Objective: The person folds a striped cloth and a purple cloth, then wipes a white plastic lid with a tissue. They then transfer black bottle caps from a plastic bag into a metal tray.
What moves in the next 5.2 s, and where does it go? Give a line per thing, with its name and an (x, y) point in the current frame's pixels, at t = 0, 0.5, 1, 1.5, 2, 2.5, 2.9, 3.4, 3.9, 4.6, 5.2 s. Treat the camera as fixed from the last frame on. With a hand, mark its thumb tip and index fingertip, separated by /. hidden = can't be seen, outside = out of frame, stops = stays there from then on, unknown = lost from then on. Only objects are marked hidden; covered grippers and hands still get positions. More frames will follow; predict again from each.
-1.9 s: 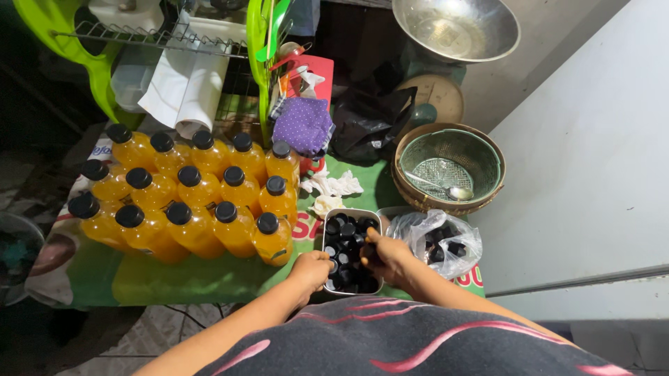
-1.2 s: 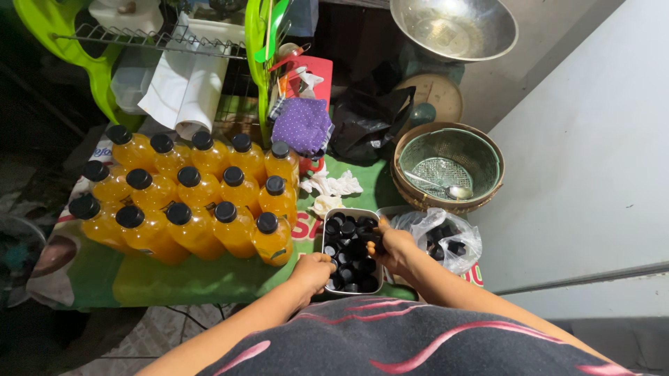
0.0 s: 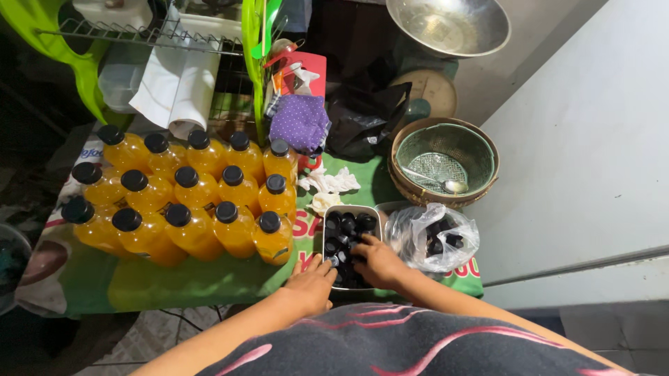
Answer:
handful of black bottle caps: hidden hidden hidden hidden (436, 245) (460, 199) (378, 254) (363, 268) hidden hidden hidden
left hand: (327, 308)/(333, 269) (334, 307)/(337, 273) (349, 276)/(347, 263) (348, 278)/(346, 263) (355, 278)/(353, 263) (347, 283)/(346, 267) (339, 291)/(338, 274) (335, 297)/(335, 280) (334, 299)/(336, 281) (336, 300)/(337, 282) (407, 263)/(418, 236)
right hand: (358, 267)/(353, 253) (418, 245)/(409, 243) (410, 246)/(413, 246) (406, 255)/(405, 246) (430, 241)/(424, 230) (457, 219)/(457, 201) (376, 266)/(369, 248) (367, 283)/(358, 264) (371, 266)/(369, 256) (377, 247)/(373, 243) (442, 222)/(463, 210)

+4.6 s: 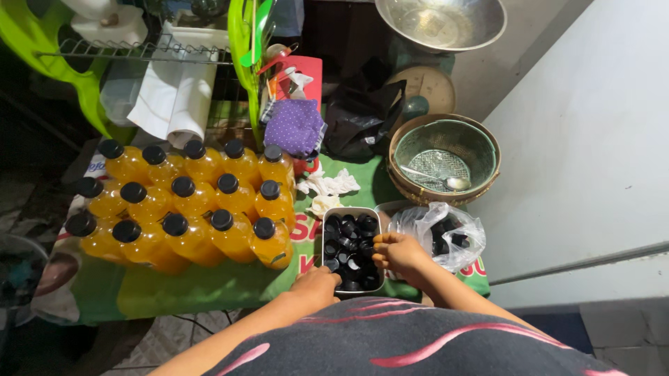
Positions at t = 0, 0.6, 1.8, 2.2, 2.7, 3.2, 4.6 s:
clear plastic bag of bottle caps: (441, 236) (428, 232) (414, 247) (418, 249) (423, 248) (424, 238) (436, 239)
left hand: (336, 302)/(338, 284) (403, 262)/(414, 235) (405, 228)/(400, 229) (386, 216)/(387, 214) (394, 237)/(396, 231) (400, 249)/(401, 216) (335, 294)/(342, 277)
right hand: (377, 247)/(373, 243) (440, 219)/(461, 206) (441, 240)/(438, 240) (457, 245)/(447, 244) (470, 233)/(461, 229) (445, 233)/(460, 214) (435, 237)/(429, 225)

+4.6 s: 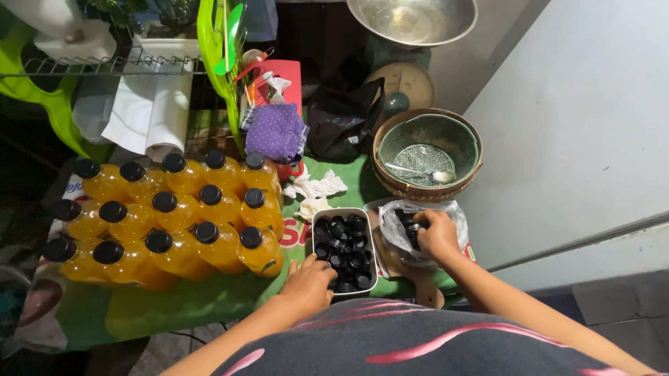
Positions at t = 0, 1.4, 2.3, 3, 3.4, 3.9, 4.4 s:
handful of black bottle caps: (415, 228) (360, 225) (347, 243) hidden hidden hidden hidden
handful of black bottle caps: hidden hidden hidden (414, 231) (408, 235) (408, 235) (419, 218)
left hand: (328, 295)/(334, 278) (318, 308)/(325, 287) (324, 306)/(325, 291) (323, 304)/(325, 288) (320, 302)/(323, 294) stops
right hand: (423, 230)/(417, 219) (355, 225)/(357, 216) (342, 248)/(343, 237) (411, 241)/(416, 222) (410, 249)/(402, 229) (411, 254)/(403, 237) (414, 225)/(419, 211)

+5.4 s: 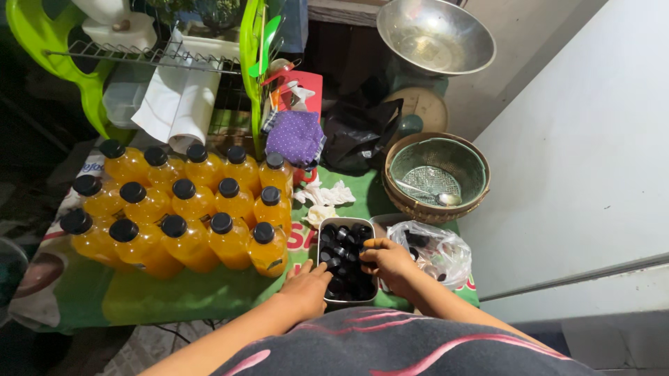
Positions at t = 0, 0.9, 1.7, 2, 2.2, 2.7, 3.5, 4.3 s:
handful of black bottle caps: (366, 256) (360, 254) (367, 246) (360, 243) (355, 241) (371, 262) hidden hidden
left hand: (321, 305)/(329, 275) (326, 311)/(326, 295) (322, 308)/(327, 297) (316, 303)/(327, 297) (322, 296)/(327, 284) (320, 304)/(327, 277) (327, 299)/(336, 273) (328, 306)/(336, 277)
right hand: (363, 255)/(364, 245) (353, 250)/(353, 248) (363, 249)/(362, 247) (356, 247)/(361, 236) (348, 249)/(354, 233) (368, 271)/(367, 255) (369, 284)/(364, 270) (376, 252)/(381, 235)

